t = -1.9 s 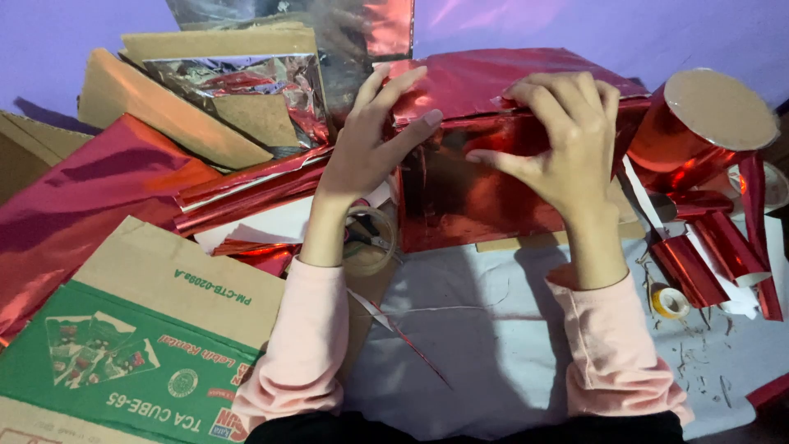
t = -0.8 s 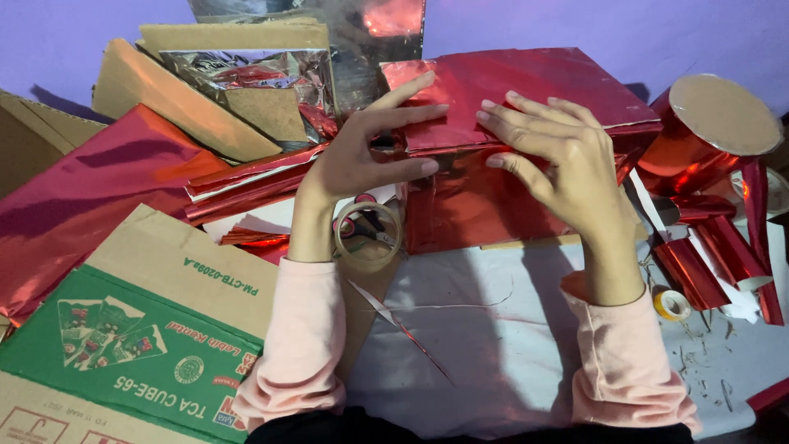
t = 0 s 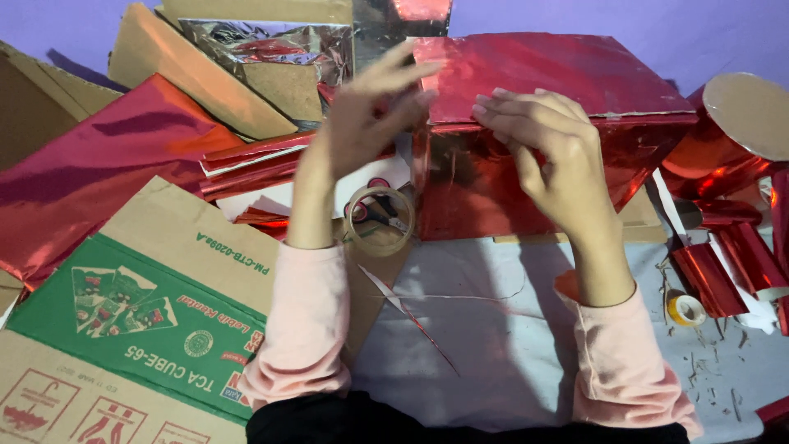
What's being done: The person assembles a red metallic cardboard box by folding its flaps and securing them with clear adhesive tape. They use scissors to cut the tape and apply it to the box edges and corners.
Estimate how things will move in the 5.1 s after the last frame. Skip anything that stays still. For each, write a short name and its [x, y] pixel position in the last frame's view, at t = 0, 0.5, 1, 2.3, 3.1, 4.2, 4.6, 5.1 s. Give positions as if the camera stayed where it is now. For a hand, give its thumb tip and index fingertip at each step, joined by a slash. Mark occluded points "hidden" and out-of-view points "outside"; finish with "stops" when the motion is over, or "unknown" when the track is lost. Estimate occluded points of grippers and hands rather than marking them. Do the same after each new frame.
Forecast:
roll of clear tape: [378, 221] [381, 224] [399, 125] [442, 110] [534, 182] [523, 178] [558, 184] [557, 175]
black and pink scissors: [377, 210] [377, 210] [462, 196] [496, 154] [528, 147] [512, 132] [550, 108] [560, 75]
left hand: [427, 101]/[440, 64] [364, 198]/[389, 194] [392, 77]/[416, 67] [428, 63]/[454, 47] [476, 131]/[491, 142] [524, 152]/[478, 151] [543, 136]/[531, 73] [542, 96]/[563, 49]
right hand: [517, 136]/[476, 116] [501, 115]/[470, 91] [475, 115]/[472, 84] [498, 121]/[511, 118] [545, 100]/[554, 100] [563, 96]/[558, 102] [590, 83]/[580, 94] [615, 58]/[604, 71]

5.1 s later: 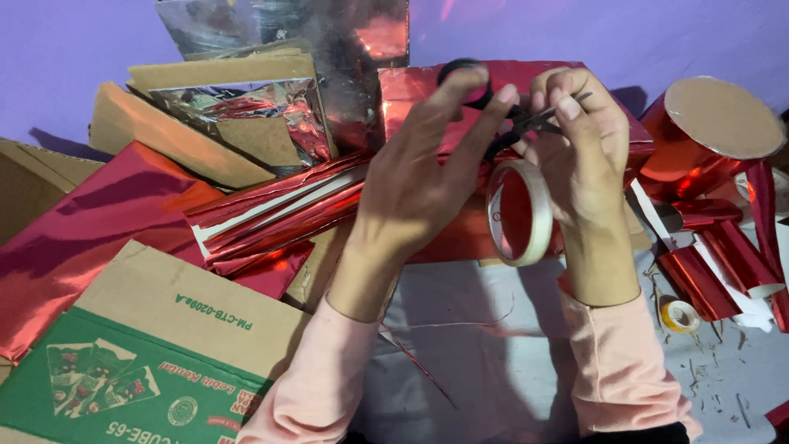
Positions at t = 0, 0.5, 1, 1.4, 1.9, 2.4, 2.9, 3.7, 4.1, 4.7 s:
roll of clear tape: [519, 212] [542, 205] [487, 207] [467, 231] [433, 319] stops
black and pink scissors: [508, 117] [509, 143] [433, 205] [435, 221] [413, 225] [307, 188] [303, 184] hidden hidden hidden
cut piece of clear tape: hidden hidden hidden hidden [486, 143] [489, 137] [499, 135] [411, 158] [420, 168] [430, 172]
left hand: [496, 136]/[507, 94] [467, 122]/[493, 117] [368, 242]/[406, 183] [387, 225]/[392, 229] [361, 236]/[394, 214] [303, 192]/[292, 188] [510, 178]/[498, 137] [396, 151]/[407, 153] [399, 157]/[414, 163] [411, 162]/[426, 168]
right hand: [559, 95]/[553, 107] [583, 79]/[572, 92] [547, 133]/[537, 127] [483, 155]/[487, 163] [493, 134]/[498, 132] [501, 122]/[511, 118] [513, 117]/[525, 111] [467, 177]/[458, 171] [451, 203]/[442, 163] [447, 207]/[451, 152]

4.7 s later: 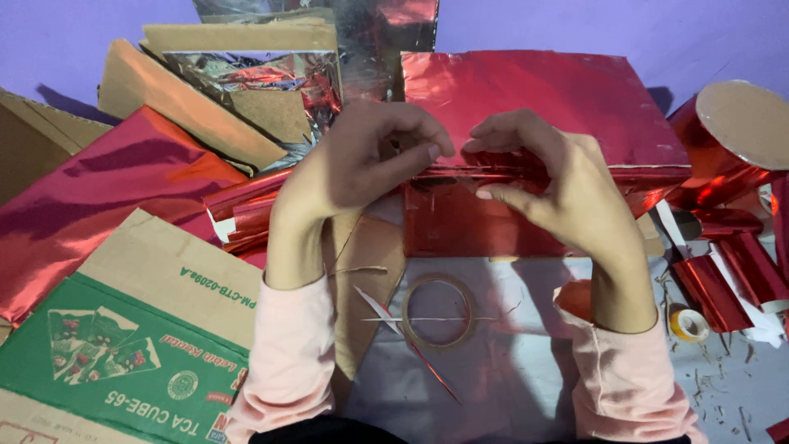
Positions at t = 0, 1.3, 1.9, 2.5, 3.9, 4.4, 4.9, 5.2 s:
red foil-covered box with lid: [535, 153] [534, 145] [536, 143] [541, 138] [523, 97] [532, 103] [529, 152] [516, 172]
cut piece of clear tape: [455, 159] [466, 165] [472, 158] hidden hidden hidden hidden hidden
left hand: [436, 147]/[451, 154] [465, 169]/[461, 151] [457, 155]/[452, 138] [446, 104]/[414, 66] [436, 146]/outside [405, 142]/[391, 1] [515, 238]/[533, 207] [463, 286]/[481, 252]
right hand: [470, 197]/[479, 139] [484, 191]/[464, 179] [482, 195]/[479, 198] [453, 193]/[504, 177] [671, 171]/[665, 106] [639, 145]/[652, 72] [611, 151]/[629, 109] [595, 146]/[621, 130]

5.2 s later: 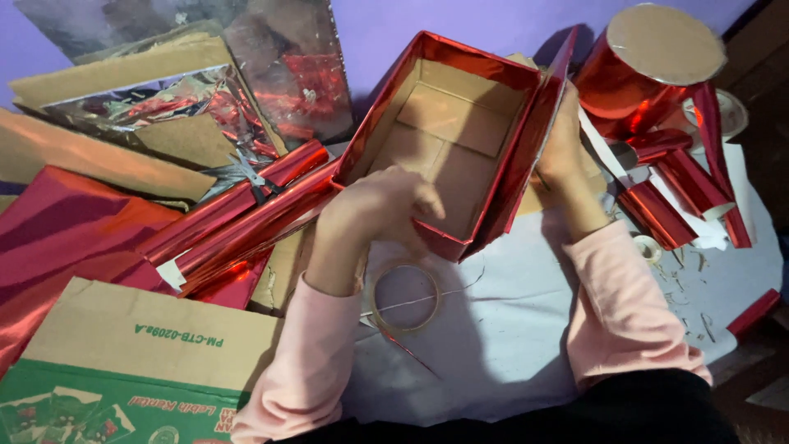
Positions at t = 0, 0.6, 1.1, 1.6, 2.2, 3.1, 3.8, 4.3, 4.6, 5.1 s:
red foil-covered box with lid: [450, 142] [425, 145] [441, 145] [445, 148] [439, 153] [433, 175] [433, 188] [420, 184] stops
roll of clear tape: [404, 297] [404, 297] [404, 297] [404, 297] [404, 297] [455, 193] [470, 257] [463, 263] [470, 273] [472, 279]
left hand: [422, 266]/[435, 228] [442, 238]/[440, 217] [445, 221]/[444, 221] [469, 242]/[459, 225] [375, 264]/[361, 215] [453, 218]/[476, 191] [456, 273]/[481, 254] [461, 299]/[480, 282] [466, 307]/[486, 295] [442, 316]/[475, 304]
right hand: [522, 98]/[545, 76] [502, 148]/[510, 137] [516, 161]/[550, 136] [566, 117]/[516, 138] [545, 139]/[520, 165] [523, 209]/[546, 190] [510, 220]/[519, 207] [503, 249]/[488, 229] [500, 265]/[494, 242] [522, 243]/[512, 236]

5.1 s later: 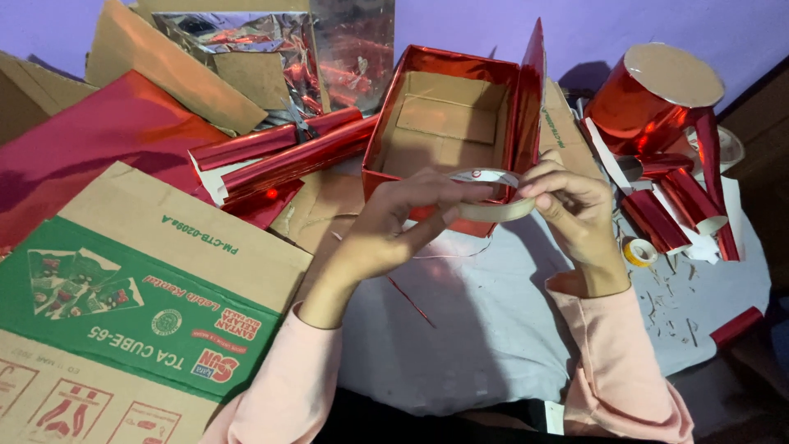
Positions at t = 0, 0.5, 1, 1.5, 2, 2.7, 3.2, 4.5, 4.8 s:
roll of clear tape: [489, 195] [500, 203] [510, 212] [461, 212] [451, 203] [466, 208] [470, 205] stops
left hand: [461, 208]/[493, 192] [459, 221]/[487, 195] [473, 234]/[503, 205] [466, 212]/[470, 185] [447, 197]/[469, 199] [457, 198]/[478, 198] stops
right hand: [534, 194]/[525, 192] [561, 207]/[531, 196] [561, 184]/[533, 191] [478, 224]/[500, 209] [488, 216]/[479, 202] [477, 222]/[479, 212] [482, 222]/[489, 214] [478, 220]/[484, 213] [481, 219]/[493, 218]

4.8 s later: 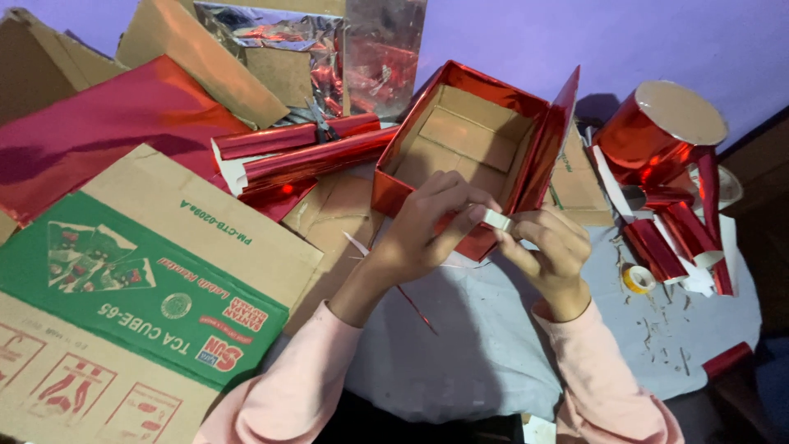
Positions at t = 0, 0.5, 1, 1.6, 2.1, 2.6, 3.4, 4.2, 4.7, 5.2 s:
roll of clear tape: [494, 218] [492, 218] [492, 220] [495, 219] [490, 215] [491, 218] [482, 211] [366, 242] [391, 272] [395, 260]
black and pink scissors: [323, 127] [323, 127] [323, 127] [323, 127] [323, 127] [323, 127] [323, 127] [323, 127] [323, 117] [322, 109]
left hand: [485, 211]/[498, 206] [487, 210]/[496, 207] [485, 210]/[496, 209] [486, 209]/[496, 206] [486, 206]/[495, 208] [488, 211]/[493, 209] [465, 199]/[475, 197] [365, 215]/[359, 218] [335, 104]/[305, 112] [338, 134]/[319, 120]
right hand: [496, 231]/[507, 231] [494, 231]/[507, 228] [493, 234]/[499, 230] [497, 233]/[503, 234] [500, 225]/[497, 219] [512, 223]/[501, 220] [526, 218]/[521, 233] [456, 240]/[447, 252] [446, 255]/[447, 262] [454, 245]/[447, 253]

